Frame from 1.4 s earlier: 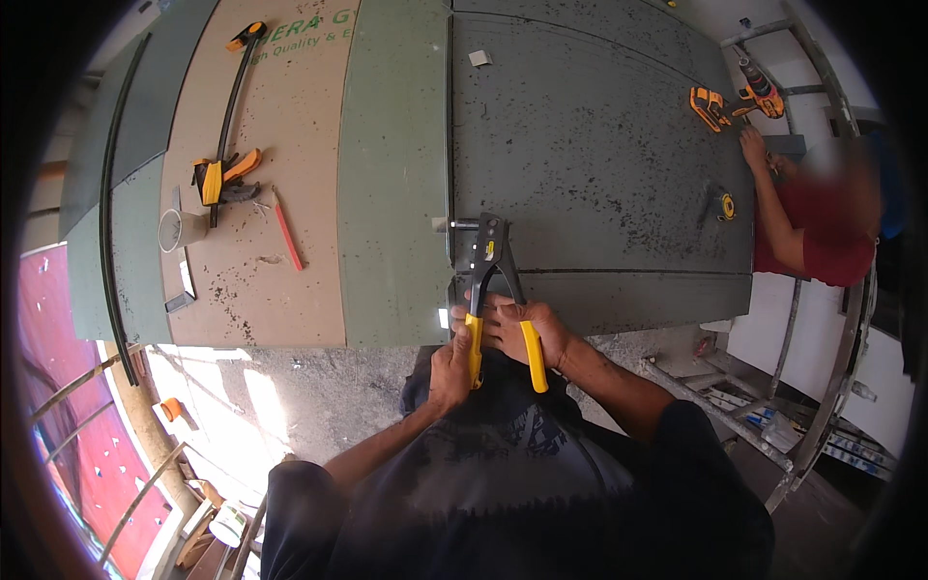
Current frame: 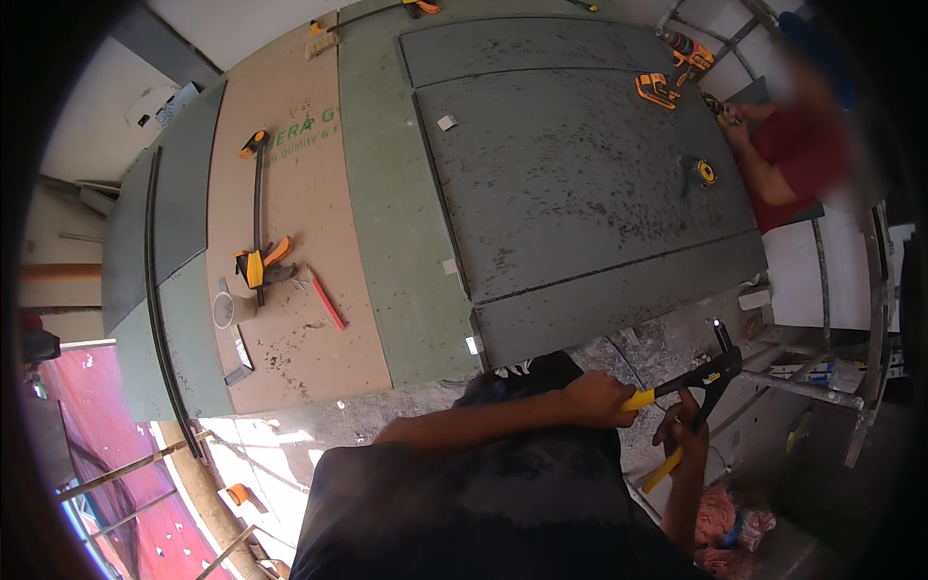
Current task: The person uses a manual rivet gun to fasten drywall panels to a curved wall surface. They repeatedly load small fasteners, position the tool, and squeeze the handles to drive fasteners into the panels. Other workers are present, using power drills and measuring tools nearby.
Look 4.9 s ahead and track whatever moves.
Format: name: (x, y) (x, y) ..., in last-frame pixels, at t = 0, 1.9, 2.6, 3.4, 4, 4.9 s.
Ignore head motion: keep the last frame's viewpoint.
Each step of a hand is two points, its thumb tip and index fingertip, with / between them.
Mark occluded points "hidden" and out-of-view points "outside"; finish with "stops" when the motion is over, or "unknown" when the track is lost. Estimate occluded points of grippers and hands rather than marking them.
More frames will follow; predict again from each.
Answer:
black rivet gun with yellow handles: (699, 386) (685, 387) (689, 378) (683, 376) (687, 370) (686, 381)
small metal rivet: hidden (648, 352) (685, 353) (689, 352) (692, 351) (712, 355)
left hand: (631, 419)/(619, 401) (642, 341)/(650, 338) (686, 350)/(683, 350) (692, 364)/(687, 359) (692, 356)/(689, 350) (706, 365)/(704, 359)
right hand: (680, 427)/(679, 391) (687, 405)/(691, 393) (691, 392)/(692, 373) (692, 389)/(691, 373) (692, 385)/(693, 365) (693, 395)/(690, 379)

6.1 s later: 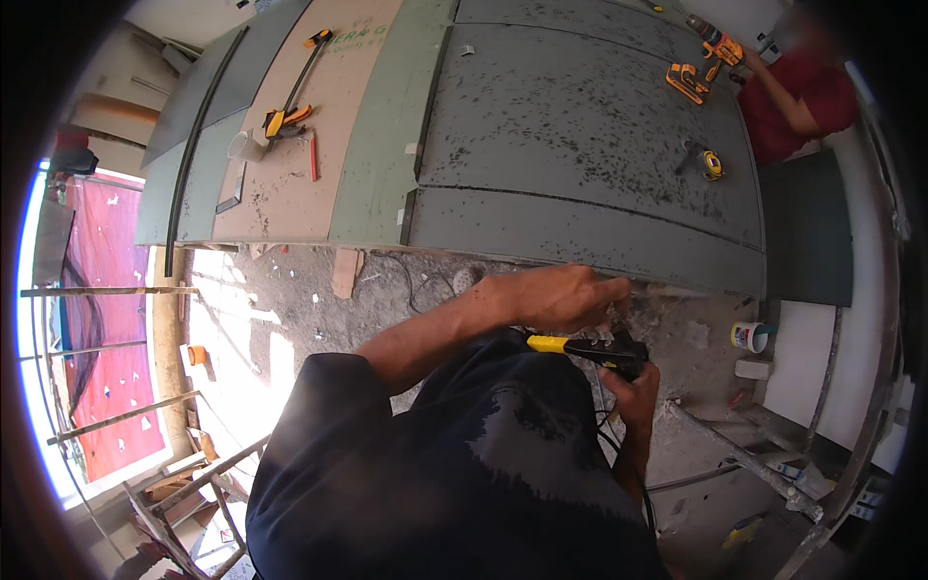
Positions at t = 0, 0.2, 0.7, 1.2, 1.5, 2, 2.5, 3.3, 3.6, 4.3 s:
black rivet gun with yellow handles: (599, 351) (602, 351) (629, 342) (557, 300) (508, 248) (473, 131) (521, 122) (461, 66) stops
small silver angle bracket: (467, 49) (467, 49) (467, 49) (467, 49) (467, 49) (467, 49) (475, 55) (441, 48) stops
small metal rivet: hidden hidden (640, 275) (534, 240) (478, 189) (473, 90) (518, 80) (455, 37) stops
left hand: (608, 326)/(615, 310) (610, 335)/(615, 315) (642, 270)/(645, 268) (522, 222)/(540, 235) (462, 177)/(483, 188) (464, 74)/(486, 86) (477, 57)/(468, 54) (442, 50)/(440, 49) stops
right hand: (604, 372)/(607, 357) (610, 373)/(613, 359) (642, 347)/(638, 351) (595, 309)/(560, 299) (545, 269)/(491, 248) (508, 129)/(462, 131) (540, 121)/(513, 120) (469, 53)/(453, 63) (465, 50)/(450, 63) (461, 47)/(451, 62)

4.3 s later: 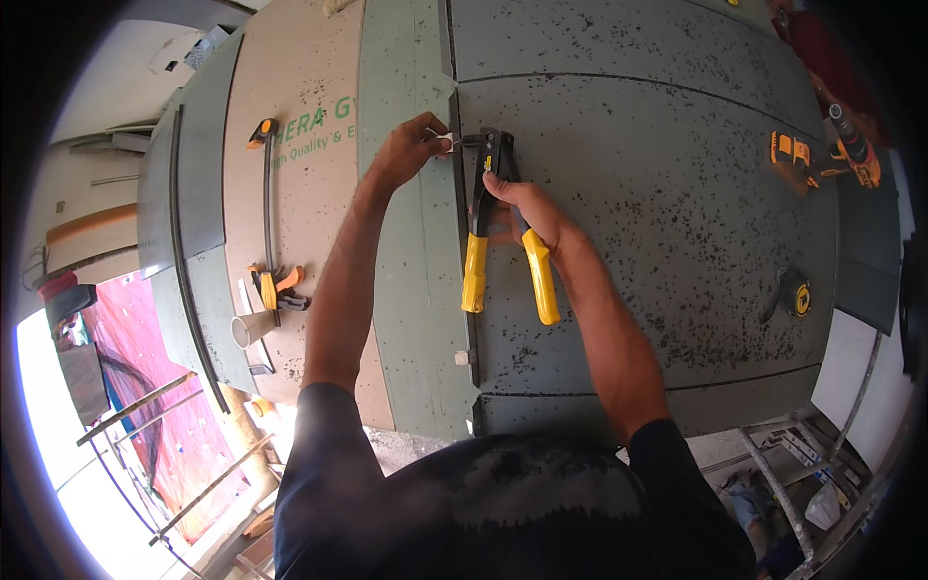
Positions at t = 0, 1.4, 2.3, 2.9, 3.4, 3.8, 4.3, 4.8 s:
black rivet gun with yellow handles: (492, 200) (487, 189) (491, 196) (491, 195) (496, 176) (487, 197) (498, 189) (495, 192)
left hand: (450, 140)/(446, 136) (407, 147)/(413, 144) (456, 220)/(473, 245) (465, 217)/(483, 241) (473, 219)/(473, 247) (463, 216)/(481, 235) (460, 212)/(488, 232) (477, 215)/(478, 244)
right hand: (487, 173)/(475, 194) (476, 166)/(469, 188) (480, 175)/(476, 188) (466, 174)/(475, 180) (541, 176)/(534, 195) (489, 198)/(488, 208) (471, 190)/(474, 199) (497, 177)/(496, 194)

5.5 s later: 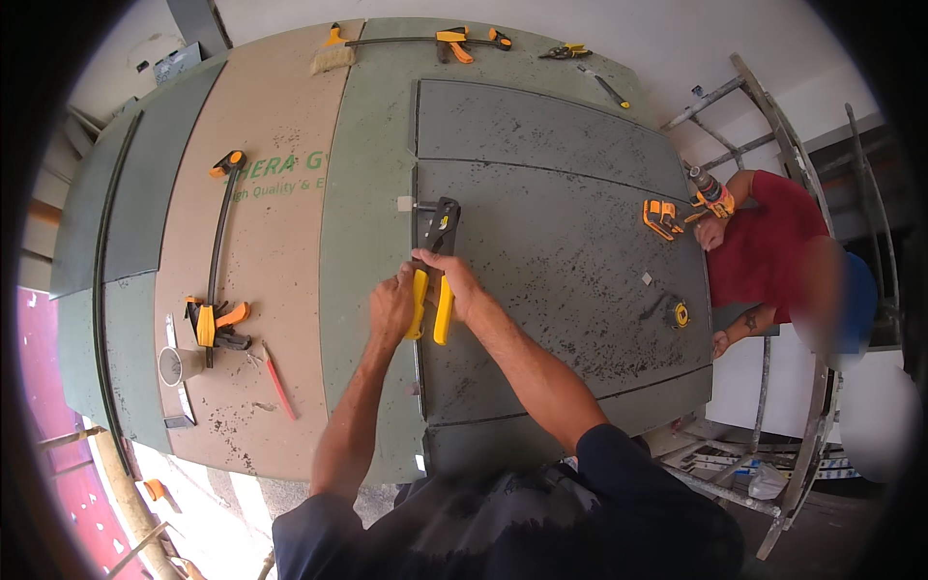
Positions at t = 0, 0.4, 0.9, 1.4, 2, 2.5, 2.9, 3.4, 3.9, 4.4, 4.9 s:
black rivet gun with yellow handles: (436, 251) (484, 324) (604, 504) (585, 536) outside outside outside outside outside outside outside
left hand: (414, 268)/(414, 280) (409, 310)/(422, 322) (520, 389)/(512, 409) (512, 443)/(501, 461) (454, 506)/(448, 517) (390, 517)/(375, 522) (350, 492)/(335, 496) (296, 463)/(289, 464) (338, 544)/(337, 537) (344, 541)/(342, 537) (351, 541)/(353, 538)
right hand: (430, 245)/(423, 262) (475, 321)/(468, 329) (540, 495)/(539, 465) (525, 532)/(526, 505) (507, 571)/(505, 552) outside outside outside outside outside outside

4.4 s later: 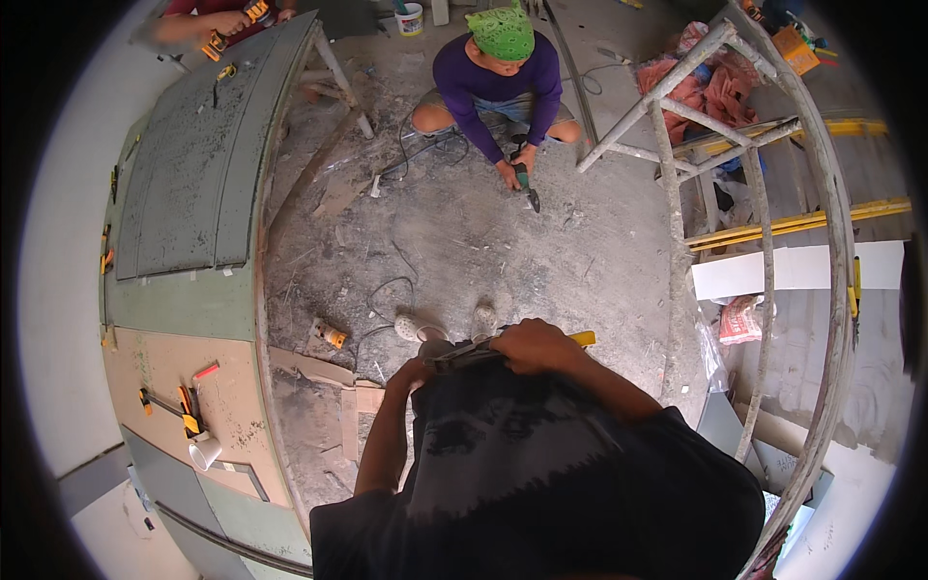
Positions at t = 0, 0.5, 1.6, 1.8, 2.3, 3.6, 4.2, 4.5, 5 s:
black rivet gun with yellow handles: (481, 349) (420, 354) (218, 380) (226, 378) (230, 367) (197, 333) stops
left hand: (434, 374)/(432, 376) (386, 364)/(394, 361) (307, 377)/(306, 384) (308, 380)/(307, 384) (294, 377)/(297, 388) (245, 177)/(253, 166) (261, 134)/(264, 120) (260, 150)/(267, 136) (241, 168)/(243, 155)
right hand: (509, 363)/(501, 353) (450, 364)/(443, 359) (235, 395)/(243, 382) (242, 397)/(246, 387) (247, 400)/(245, 394) (270, 166)/(270, 177) (268, 133)/(266, 135) (253, 149)/(252, 145) (243, 157)/(235, 157)

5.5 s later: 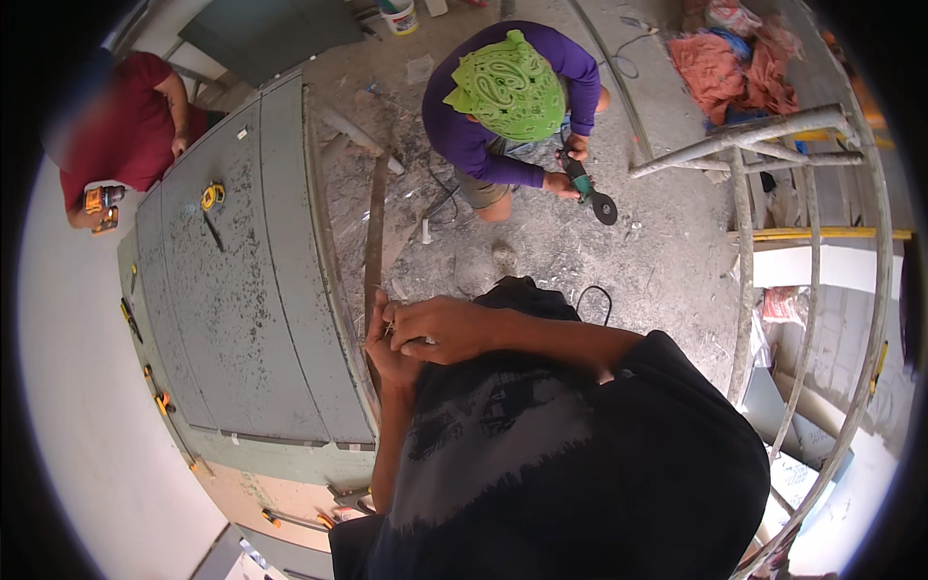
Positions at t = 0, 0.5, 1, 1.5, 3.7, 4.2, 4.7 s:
left hand: (374, 312)/(381, 297) (401, 315)/(410, 300) (439, 314)/(452, 302) (460, 319)/(471, 309) unknown
right hand: (412, 355)/(398, 351) (437, 353)/(434, 350) (462, 356)/(459, 354) (476, 364)/(467, 361) (473, 352)/(463, 350) (464, 362)/(454, 360) (432, 367)/(426, 365)

